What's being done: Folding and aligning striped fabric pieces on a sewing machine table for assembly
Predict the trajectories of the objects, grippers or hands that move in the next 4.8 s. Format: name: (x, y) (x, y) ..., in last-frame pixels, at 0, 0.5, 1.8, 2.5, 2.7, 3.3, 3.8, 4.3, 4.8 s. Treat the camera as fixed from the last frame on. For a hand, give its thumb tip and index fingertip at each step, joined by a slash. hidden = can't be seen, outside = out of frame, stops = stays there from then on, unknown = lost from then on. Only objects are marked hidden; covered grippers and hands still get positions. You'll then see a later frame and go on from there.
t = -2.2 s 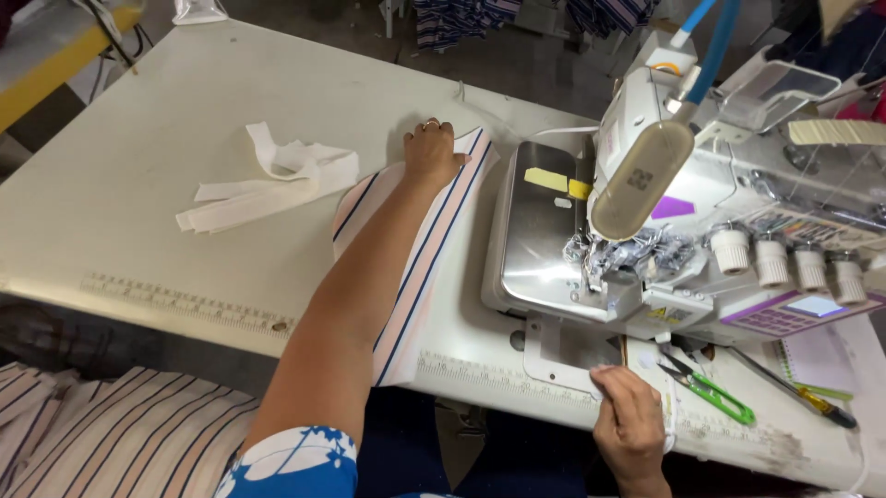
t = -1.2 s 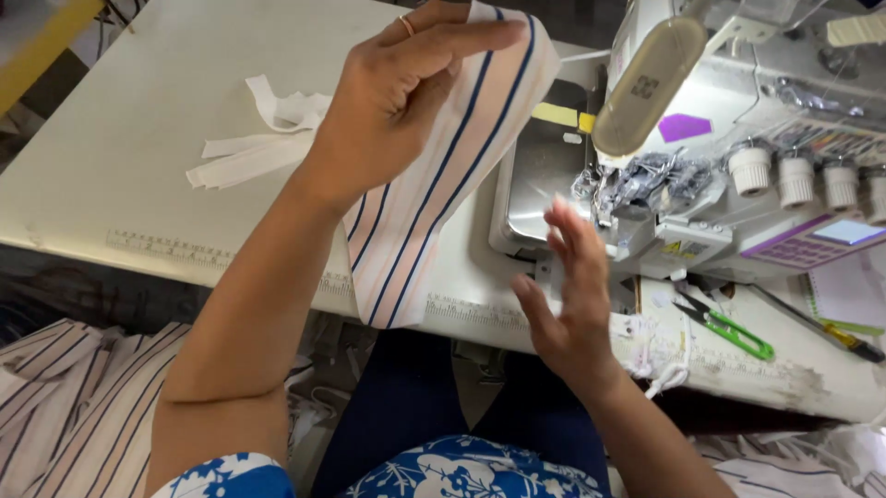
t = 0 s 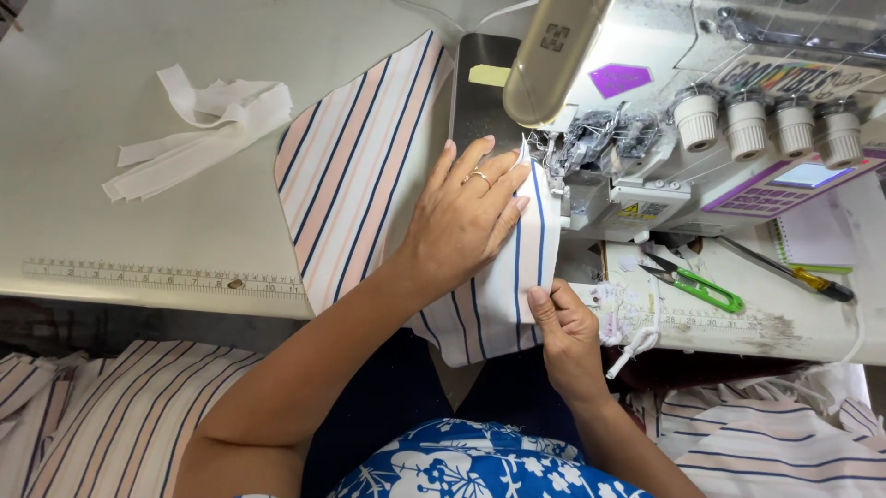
pink and navy striped fabric piece: (501, 277) (496, 279) (440, 312) (440, 312) (440, 312) (440, 312) (440, 312) (474, 302) (480, 299)
white fabric strip: (194, 113) (194, 113) (115, 79) (472, 242) (494, 246) (501, 278) (536, 279) (529, 266) (532, 269)
left hand: (527, 200)/(526, 167) (484, 248)/(446, 183) outside/(91, 25) (455, 173)/(450, 119) (470, 162)/(450, 98) (508, 214)/(512, 199) (554, 222)/(557, 213) (537, 205)/(530, 205) (539, 212)/(521, 213)
right hand: (538, 283)/(518, 292) (520, 335)/(515, 325) (573, 296)/(571, 289) (477, 317)/(470, 309) (505, 318)/(497, 311) (513, 313)/(522, 280) (544, 271)/(548, 264) (537, 272)/(538, 280) (529, 285)/(538, 296)

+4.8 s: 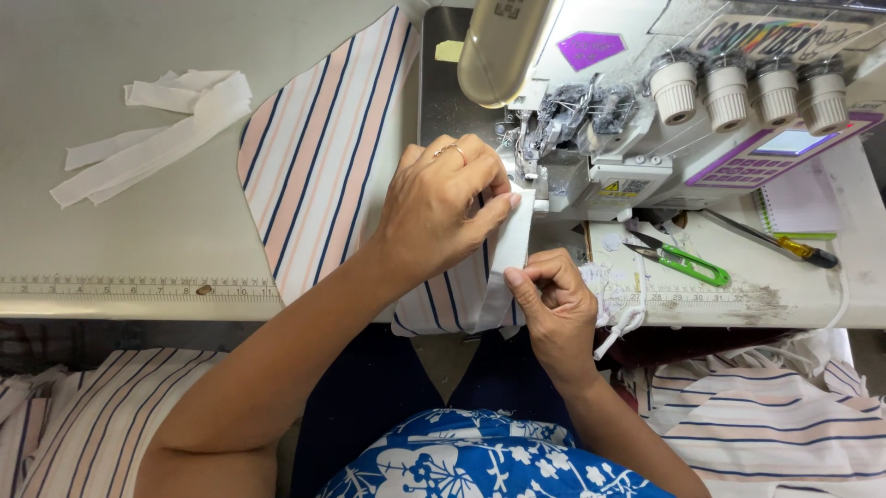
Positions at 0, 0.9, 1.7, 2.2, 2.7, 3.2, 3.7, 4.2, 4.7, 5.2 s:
pink and navy striped fabric piece: (450, 293) (446, 286) (443, 306) (445, 295) (454, 295) (478, 297) (473, 298) (469, 299) (427, 286) (344, 340)
white fabric strip: (508, 256) (504, 256) (492, 271) (496, 265) (500, 262) (514, 275) (513, 275) (504, 278) (459, 312) (356, 348)
left hand: (512, 195)/(494, 197) (511, 198)/(494, 194) (519, 213)/(528, 187) (522, 204)/(520, 187) (505, 215)/(528, 194) (519, 239)/(534, 220) (524, 231)/(536, 217) (518, 233)/(532, 218) (418, 404)/(421, 373) (230, 439)/(244, 402)
right hand: (508, 271)/(518, 281) (509, 259)/(543, 207) (517, 255)/(528, 218) (524, 246)/(535, 211) (532, 251)/(540, 219) (517, 276)/(509, 263) (515, 269)/(506, 271) (504, 287)/(498, 273) (469, 427)/(438, 391) (360, 430)/(331, 422)

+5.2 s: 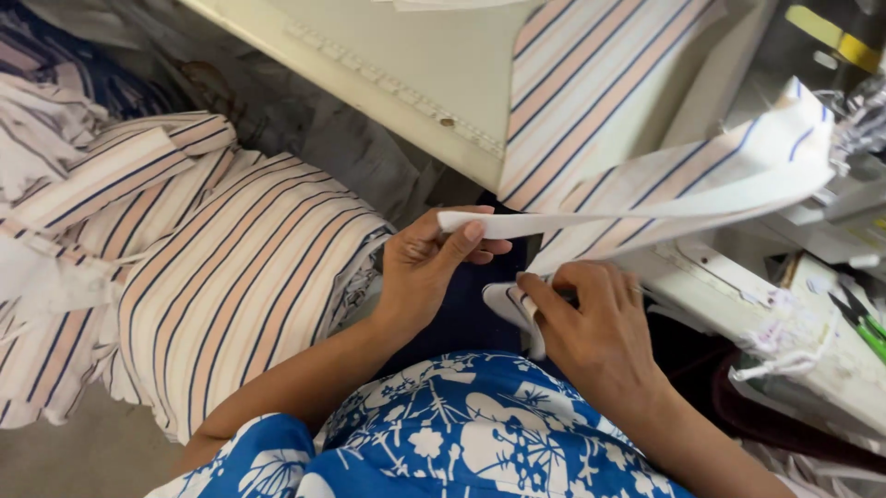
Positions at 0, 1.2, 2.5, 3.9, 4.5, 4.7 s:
pink and navy striped fabric piece: (651, 194) (629, 193) (669, 234) (666, 241) (730, 224) (764, 196)
white fabric strip: (637, 212) (631, 214) (705, 276) (713, 275) (771, 260) (776, 259)
left hand: (478, 230)/(490, 212) (460, 253)/(475, 229) (588, 395)/(570, 387) (595, 409)/(584, 405) (690, 359)/(710, 357) (762, 279)/(750, 266)
right hand: (536, 299)/(529, 274) (475, 254)/(484, 240) (804, 223)/(781, 229) (726, 290)/(733, 277) (731, 295)/(738, 284) (740, 300)/(734, 291)

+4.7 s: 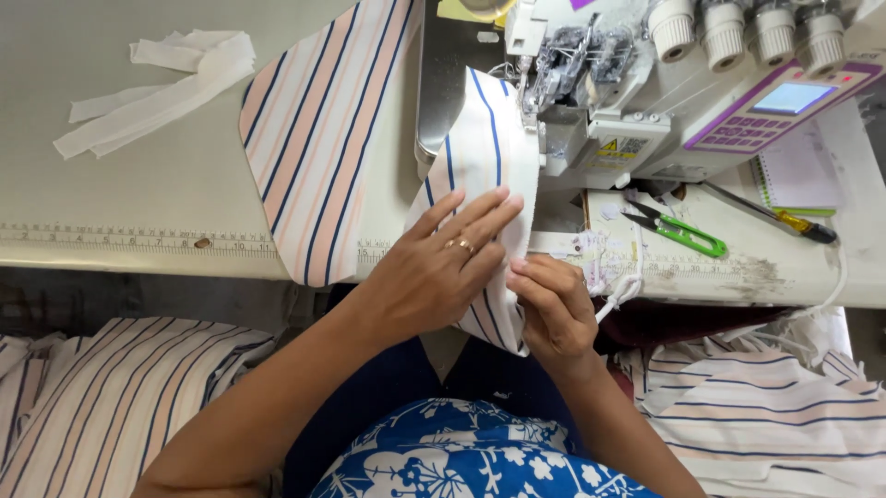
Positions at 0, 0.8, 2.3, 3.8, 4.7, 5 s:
pink and navy striped fabric piece: (478, 187) (490, 152) (466, 121) (457, 172) stops
white fabric strip: (518, 235) (526, 205) (527, 166) (516, 206) stops
left hand: (508, 264)/(500, 254) (509, 213)/(505, 215) (510, 193)/(518, 187) (497, 390)/(501, 381) (492, 366)/(492, 357) (488, 369)/(494, 361)
right hand: (514, 284)/(506, 277) (524, 285)/(518, 272) (526, 207)/(518, 205) (527, 180)/(567, 147) (508, 230)/(548, 193) (510, 257)/(544, 222)

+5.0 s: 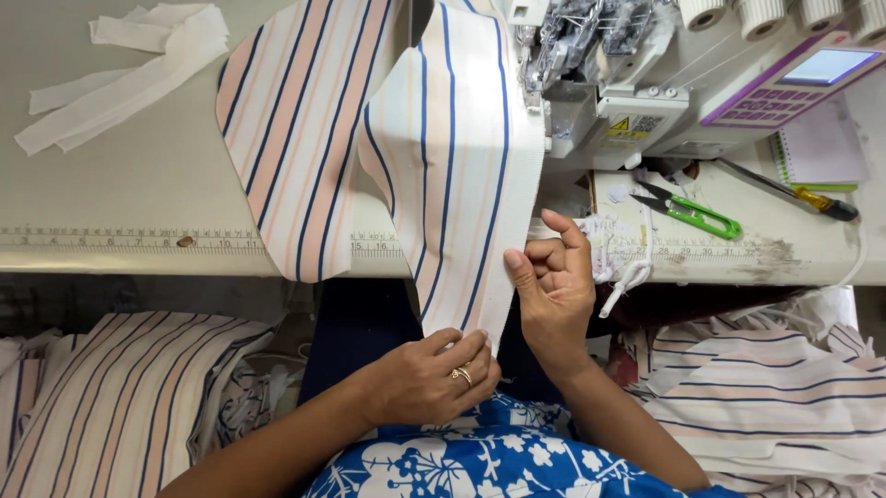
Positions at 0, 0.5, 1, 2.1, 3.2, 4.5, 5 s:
pink and navy striped fabric piece: (454, 166) (457, 174) (453, 174) (445, 90) (440, 76) (452, 124) (450, 121)
white fabric strip: (518, 194) (520, 196) (519, 188) (522, 115) (521, 131) (520, 152) (521, 151)
left hand: (490, 373)/(496, 364) (492, 396)/(503, 390) (499, 420)/(505, 413) (505, 197)/(524, 182) (502, 334)/(512, 325) (489, 334)/(501, 315) (485, 337)/(502, 320)
right hand: (512, 256)/(547, 217) (533, 213)/(555, 181) (535, 222)/(526, 203) (537, 196)/(524, 188) (395, 198)/(376, 151) (515, 243)/(550, 203) (511, 248)/(545, 211)

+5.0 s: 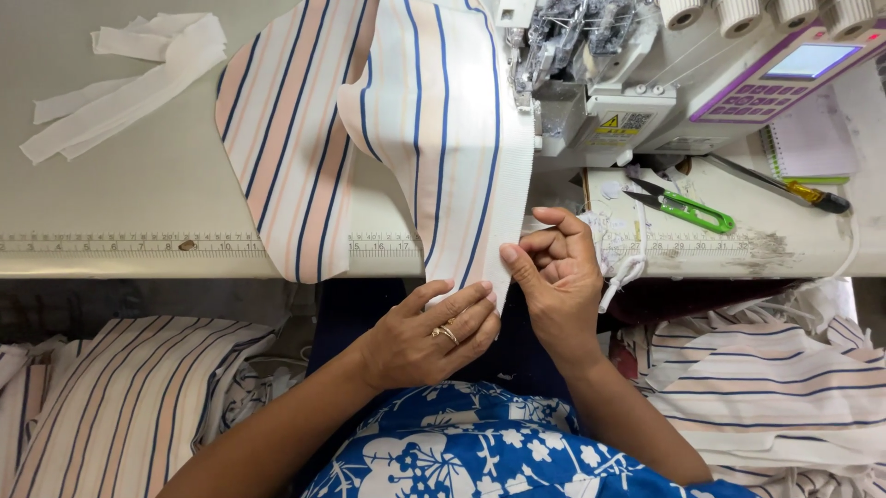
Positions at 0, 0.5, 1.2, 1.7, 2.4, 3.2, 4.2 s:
pink and navy striped fabric piece: (446, 125) (437, 128) (435, 94) (423, 47) (422, 36) (437, 55) outside
white fabric strip: (515, 152) (513, 148) (513, 125) (505, 85) (505, 86) (513, 104) (494, 48)
left hand: (483, 336)/(500, 318) (486, 330)/(506, 325) (498, 255)/(503, 233) (515, 179)/(516, 157) (516, 167)/(525, 158) (506, 225)/(522, 209) (509, 116)/(505, 104)
right hand: (508, 247)/(541, 211) (508, 257)/(505, 247) (512, 223)/(505, 220) (525, 158)/(516, 150) (524, 146)/(525, 136) (531, 197)/(516, 195) (570, 169)/(552, 151)

